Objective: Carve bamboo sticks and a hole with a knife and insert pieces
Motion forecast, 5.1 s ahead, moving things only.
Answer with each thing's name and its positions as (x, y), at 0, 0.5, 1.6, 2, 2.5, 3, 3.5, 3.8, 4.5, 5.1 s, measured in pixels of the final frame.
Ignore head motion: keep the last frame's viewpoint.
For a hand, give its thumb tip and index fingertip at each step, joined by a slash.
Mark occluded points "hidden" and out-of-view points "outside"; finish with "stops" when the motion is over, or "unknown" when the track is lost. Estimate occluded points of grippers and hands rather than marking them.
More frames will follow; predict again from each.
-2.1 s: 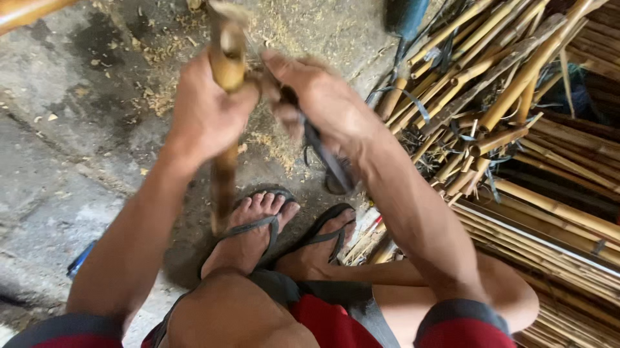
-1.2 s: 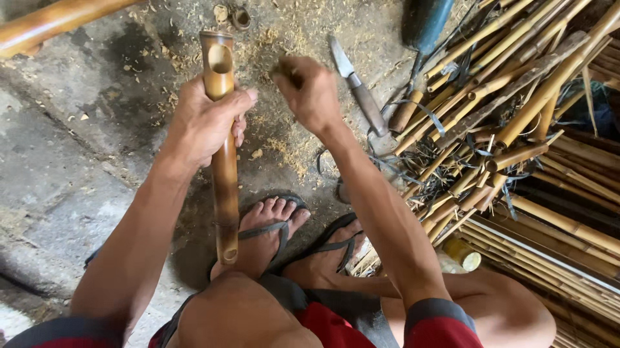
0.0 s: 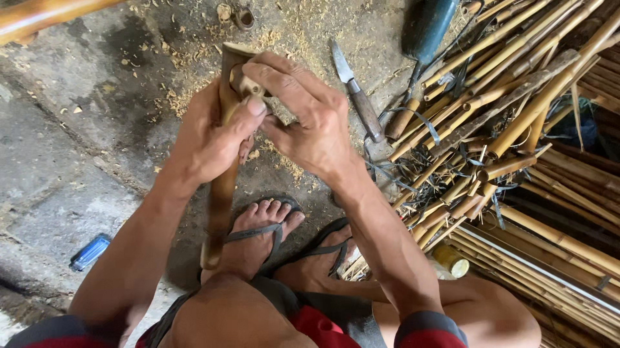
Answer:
long bamboo tube with holes: (225, 164) (223, 161) (231, 147) (235, 153) (214, 158) (227, 156) (228, 170) (225, 170) (222, 175) (206, 177)
carving knife with dark handle: (355, 89) (355, 89) (355, 89) (355, 89) (352, 88) (318, 99) (309, 106) (316, 80) (312, 62) (301, 148)
short bamboo plug: (250, 83) (249, 96) (229, 72) (248, 90) (281, 96) stops
left hand: (258, 111)/(259, 82) (257, 117)/(260, 105) (187, 71)/(255, 102) (209, 77)/(260, 113) (251, 102)/(235, 108) (259, 98)/(253, 106) (259, 119)/(260, 117) (255, 117)/(257, 123) (244, 132)/(257, 119) (246, 126)/(245, 125)
right hand: (259, 98)/(253, 68) (281, 123)/(257, 84) (284, 86)/(266, 69) (241, 106)/(249, 72) (318, 85)/(331, 69) (307, 85)/(292, 85) (276, 83)/(284, 97) (270, 73)/(286, 80) (265, 75)/(286, 89) (256, 118)/(263, 123)

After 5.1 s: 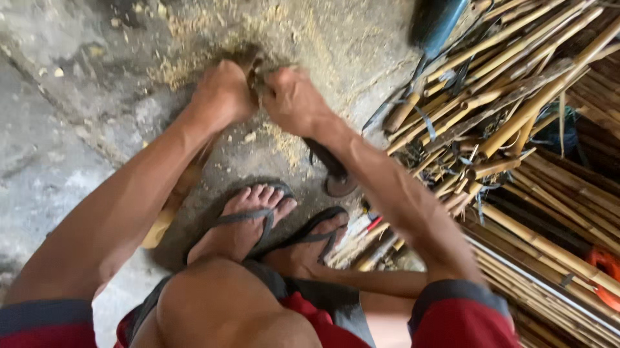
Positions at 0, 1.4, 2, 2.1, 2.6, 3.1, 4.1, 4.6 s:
long bamboo tube with holes: (201, 157) (202, 149) (240, 75) (243, 65) (201, 153) (204, 152) (202, 154) (166, 132)
carving knife with dark handle: (305, 133) (286, 129) (328, 80) (329, 71) (322, 67) (286, 111) (326, 66) (352, 88)
left hand: (247, 106)/(244, 104) (235, 97)/(239, 100) (235, 102)/(242, 107) (231, 97)/(253, 78) (232, 108)/(252, 75) (247, 100)/(242, 102) (233, 105)/(242, 106) (232, 75)/(256, 32)
right hand: (261, 98)/(267, 105) (260, 80)/(261, 106) (287, 68)/(290, 78) (283, 53)/(290, 82) (269, 66)/(284, 72) (259, 91)/(261, 112) (272, 64)/(278, 65) (335, 65)/(347, 39)

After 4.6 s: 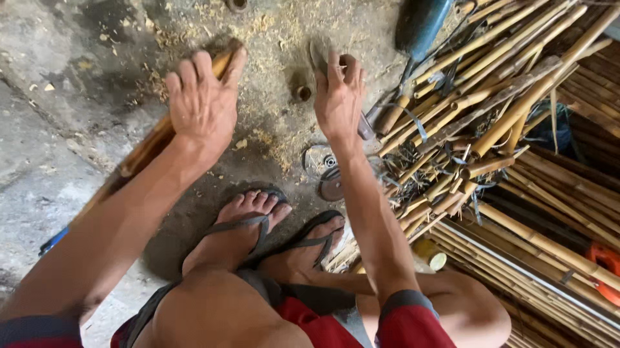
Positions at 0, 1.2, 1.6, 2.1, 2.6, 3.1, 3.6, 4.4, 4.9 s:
long bamboo tube with holes: (155, 142) (221, 143) (222, 147) (217, 151) (232, 141) (223, 137) (226, 149) (225, 156) (223, 150)
short bamboo plug: (303, 93) (272, 55) (267, 55) (252, 70) (236, 59) (214, 38) (247, 67) (251, 78) (234, 55)
left hand: (221, 84)/(241, 41) (238, 72)/(255, 60) (258, 79)/(257, 73) (269, 94)/(269, 86) (240, 75)/(255, 89) (200, 50)/(246, 85) (257, 97)/(269, 92) (257, 99)/(262, 100) (228, 67)/(255, 101)
right hand: (322, 70)/(332, 45) (273, 62)/(272, 37) (274, 64)/(270, 41) (260, 87)/(261, 67) (255, 86)/(276, 44) (268, 97)/(256, 81) (255, 90)/(267, 54) (263, 101)/(259, 65) (273, 79)/(270, 38)

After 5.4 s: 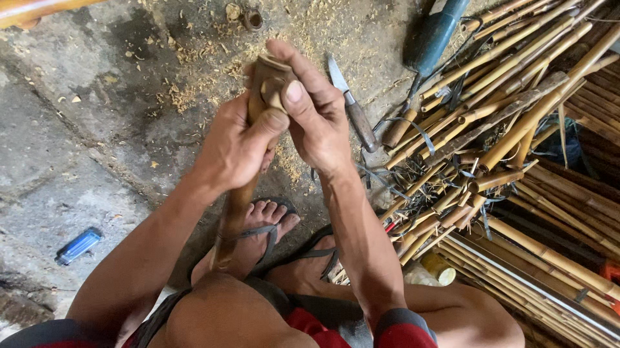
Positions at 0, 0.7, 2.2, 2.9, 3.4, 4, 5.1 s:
long bamboo tube with holes: (244, 169) (244, 162) (215, 146) (221, 119) (224, 121) (227, 126) (226, 119)
carving knife with dark handle: (351, 101) (351, 101) (351, 101) (309, 146) (310, 159) (312, 156) (299, 112)
short bamboo plug: (276, 94) (256, 73) (278, 83) (283, 78) stops
left hand: (284, 114)/(274, 134) (221, 69)/(270, 115) (171, 58)/(236, 101) (264, 110)/(246, 95) (279, 127)/(249, 95) (274, 111)/(260, 91) (282, 86)/(266, 75)
right hand: (288, 90)/(273, 45) (314, 45)/(263, 35) (273, 82)/(282, 56) (302, 155)/(307, 92) (302, 160)/(278, 115) (299, 150)/(289, 103) (295, 119)/(296, 80)

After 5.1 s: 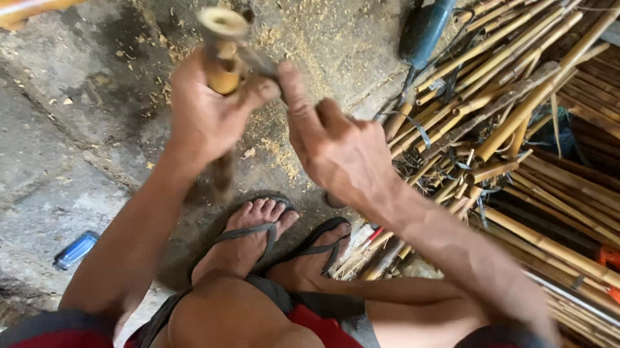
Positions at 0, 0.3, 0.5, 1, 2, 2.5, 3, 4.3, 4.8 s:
long bamboo tube with holes: (223, 116) (219, 137) (224, 133) (221, 126) (227, 143) (244, 154) (238, 153) (238, 155) (236, 158)
carving knife with dark handle: (295, 106) (305, 129) (307, 136) (288, 104) (347, 99) stops
short bamboo plug: (279, 73) (279, 73) (279, 73) (278, 66) (275, 55) (254, 61) (254, 63) (252, 81) (253, 76)
left hand: (278, 81)/(261, 70) (249, 91)/(234, 93) (260, 98)/(245, 99) (271, 89)/(256, 89) (260, 94)/(245, 94) (280, 107)/(273, 105) (266, 111)/(263, 102) (219, 78)/(267, 88) (210, 68)/(270, 103)
right hand: (292, 113)/(292, 74) (297, 122)/(296, 81) (287, 133)/(284, 85) (275, 117)/(280, 73) (270, 57)/(277, 38) (258, 68)/(251, 44) (258, 72)/(254, 47) (249, 98)/(259, 57) (251, 97)/(259, 54)

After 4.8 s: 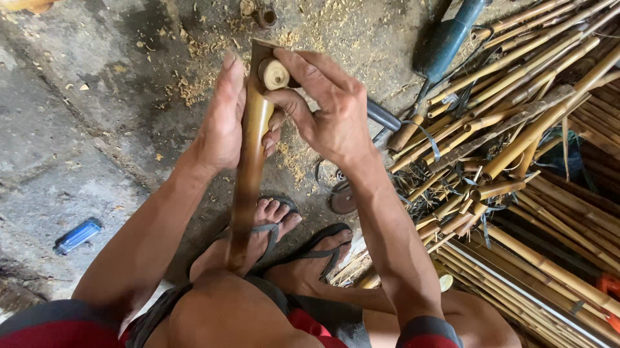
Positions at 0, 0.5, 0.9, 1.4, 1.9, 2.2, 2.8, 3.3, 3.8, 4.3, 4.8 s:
long bamboo tube with holes: (250, 157) (246, 153) (252, 153) (270, 110) (269, 111) (265, 110) (223, 129) (220, 121) (207, 120) (211, 122) (240, 53)
short bamboo plug: (274, 74) (245, 73) (266, 84) (304, 113) (299, 112) (295, 110) (180, 23) (147, 21) (114, 13) (110, 16) (90, 30)
left hand: (232, 63)/(287, 104) (226, 67)/(270, 113) (261, 102)/(284, 122) (311, 137)/(286, 82) (313, 135)/(279, 79) (304, 135)/(274, 78) (111, 40)/(215, 67) (114, 10)/(187, 36) outside/(143, 9) outside/(137, 9) (36, 22)/(101, 2)
right hand: (270, 96)/(281, 53) (285, 86)/(287, 42) (270, 96)/(265, 56) (320, 119)/(291, 62) (319, 109)/(289, 66) (313, 105)/(289, 69) (249, 162)/(245, 106) (240, 168)/(228, 129) (233, 162)/(219, 144) (235, 161)/(219, 131) (405, 81)/(341, 39)

